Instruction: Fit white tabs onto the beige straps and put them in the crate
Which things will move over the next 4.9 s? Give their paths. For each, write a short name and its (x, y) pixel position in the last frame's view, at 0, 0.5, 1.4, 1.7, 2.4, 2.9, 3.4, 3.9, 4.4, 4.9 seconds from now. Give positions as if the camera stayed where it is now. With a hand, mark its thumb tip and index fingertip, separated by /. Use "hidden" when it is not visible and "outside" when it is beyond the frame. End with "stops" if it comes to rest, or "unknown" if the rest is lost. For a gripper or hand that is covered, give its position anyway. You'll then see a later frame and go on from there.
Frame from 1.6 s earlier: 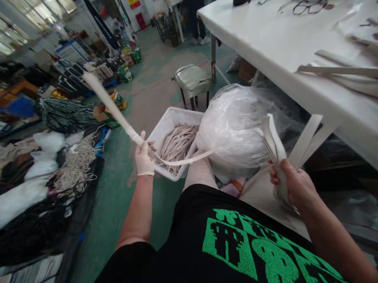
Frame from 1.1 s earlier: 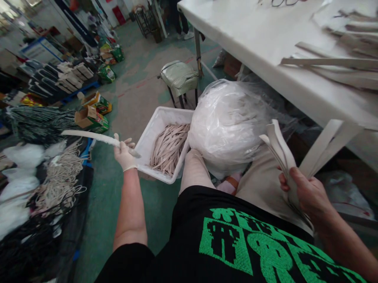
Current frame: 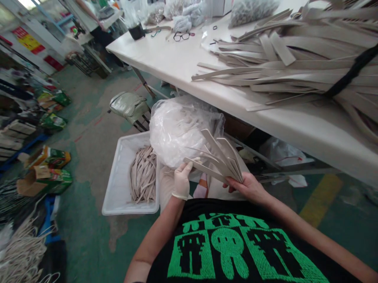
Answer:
bunch of beige straps: (232, 173) (253, 165) (236, 160) (209, 157) (200, 158) (224, 161) (244, 170) (230, 164) (263, 194) (258, 194)
thin translucent white tab: hidden hidden hidden hidden (193, 173) (184, 162) (190, 166) (186, 165) (189, 164) (189, 164)
left hand: (195, 163)/(198, 161) (190, 141)/(186, 138) (169, 154)/(174, 147) (178, 159)/(183, 156) (189, 171)/(192, 180) (190, 170)/(189, 171) (194, 166)/(193, 172) (190, 169)/(195, 173) (194, 166)/(197, 168) (195, 166)/(197, 168)
right hand: (224, 178)/(226, 187) (242, 169)/(246, 179) (228, 162)/(227, 166) (201, 163)/(198, 163) (191, 169)/(193, 168) (213, 166)/(213, 175) (231, 173)/(225, 178) (220, 168)/(218, 177) (250, 203)/(253, 212) (244, 202)/(250, 210)

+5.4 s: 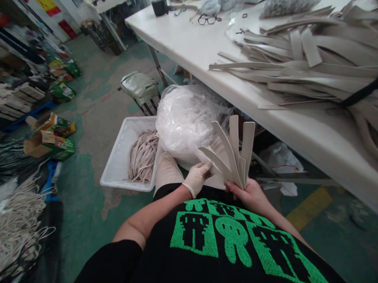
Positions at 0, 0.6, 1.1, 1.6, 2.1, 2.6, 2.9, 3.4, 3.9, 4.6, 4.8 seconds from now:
bunch of beige straps: (239, 177) (219, 161) (197, 149) (175, 168) (178, 165) (180, 166) (184, 167) (182, 164) (187, 162) (182, 163) (181, 160)
beige strap: (220, 173) (201, 168) (64, 186) (149, 167) (158, 169) (163, 169) (165, 169) (163, 166) (166, 163) (158, 164) (159, 165)
thin translucent white tab: (201, 157) (144, 158) (65, 158) (125, 158) (140, 166) (135, 166) (145, 168) (146, 166) (149, 164) (141, 167) (139, 167)
left hand: (211, 161)/(212, 162) (195, 164)/(197, 160) (36, 183)/(39, 183) (140, 161)/(144, 160) (146, 166)/(151, 162) (161, 168)/(167, 165) (161, 169)/(167, 167) (162, 166)/(169, 165) (158, 162)/(160, 160) (166, 167)/(169, 162) (165, 166)/(166, 160)
right hand: (226, 182)/(228, 191) (203, 171)/(207, 178) (186, 148)/(190, 152) (166, 179)/(170, 181) (170, 173)/(178, 175) (176, 173)/(182, 175) (179, 174)/(185, 177) (178, 173)/(182, 175) (183, 169)/(184, 172) (173, 171)/(177, 172) (172, 171)/(179, 173)

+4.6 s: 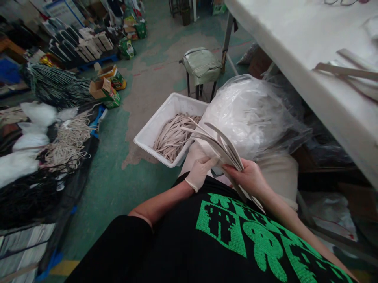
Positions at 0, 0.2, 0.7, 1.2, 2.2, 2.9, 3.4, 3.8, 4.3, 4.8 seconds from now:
bunch of beige straps: (235, 162) (237, 158) (250, 164) (238, 164) (296, 145) (305, 151) (350, 152) (307, 152) (327, 167) (320, 163)
beige strap: (208, 151) (209, 152) (217, 160) (215, 159) (214, 192) (230, 193) (263, 168) (207, 151) (148, 91) hidden
thin translucent white tab: (191, 145) (190, 145) (199, 145) hidden hidden hidden hidden hidden hidden hidden
right hand: (222, 165)/(222, 167) (223, 164)/(225, 169) (233, 166)/(230, 166) (229, 170)/(225, 168) (273, 146)/(265, 154) (280, 150)/(264, 147) (310, 149)/(307, 152) (280, 149)/(276, 157) (317, 160)/(301, 162) (318, 153)/(306, 155)

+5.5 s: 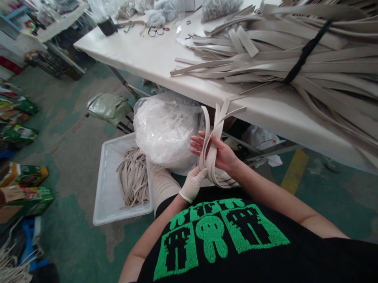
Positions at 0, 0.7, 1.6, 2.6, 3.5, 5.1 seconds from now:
bunch of beige straps: (211, 143) (207, 146) (213, 151) (209, 154) (210, 146) (187, 161)
left hand: (208, 169)/(212, 164) (189, 153)/(192, 148) (199, 158)/(197, 161) (195, 156)/(194, 158) (178, 154)/(179, 154) unknown
right hand: (210, 132)/(200, 133) (201, 154)/(209, 164) (205, 158)/(206, 164) (204, 164)/(210, 169) (203, 150)/(199, 153) (179, 170)/(186, 173)

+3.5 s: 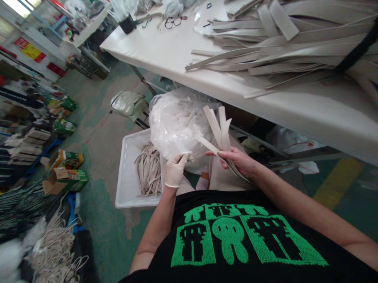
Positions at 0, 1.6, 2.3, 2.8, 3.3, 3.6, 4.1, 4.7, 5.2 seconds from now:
bunch of beige straps: (225, 149) (198, 164) (196, 174) (194, 175) (195, 174) (187, 173) (184, 172) (181, 172) (179, 172)
beige strap: hidden (188, 172) (179, 175) (176, 176) (176, 176) (172, 174) (169, 180) (165, 180) (166, 179)
thin translucent white tab: (185, 155) hidden (159, 170) (158, 177) (159, 179) (155, 177) (148, 179) (141, 183) (149, 181)
right hand: (216, 154)/(212, 156) (189, 173)/(197, 176) (191, 183)/(196, 185) (189, 183)/(196, 186) (190, 183)/(195, 184) (183, 184)/(190, 184) (179, 184)/(188, 184) (174, 186)/(185, 182) (173, 188)/(186, 183)

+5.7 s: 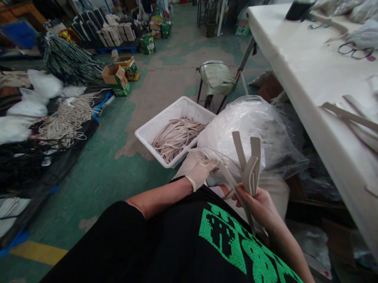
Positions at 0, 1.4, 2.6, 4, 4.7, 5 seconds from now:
bunch of beige straps: (250, 182) (246, 184) (308, 179) (361, 196) (301, 191) (318, 209)
beige strap: (226, 171) (214, 177) (215, 205) (266, 188) (166, 111) (182, 86)
thin translucent white tab: (200, 151) (204, 157) hidden hidden hidden hidden
left hand: (221, 160)/(224, 164) (231, 175)/(239, 179) (230, 176)/(233, 174) (234, 197)/(229, 199) (167, 117)/(161, 97) (178, 90)/(179, 78)
right hand: (233, 186)/(233, 191) (242, 189)/(237, 184) (292, 172)/(271, 169) (324, 180)/(318, 188) (279, 179)/(271, 180) (299, 195)/(290, 195)

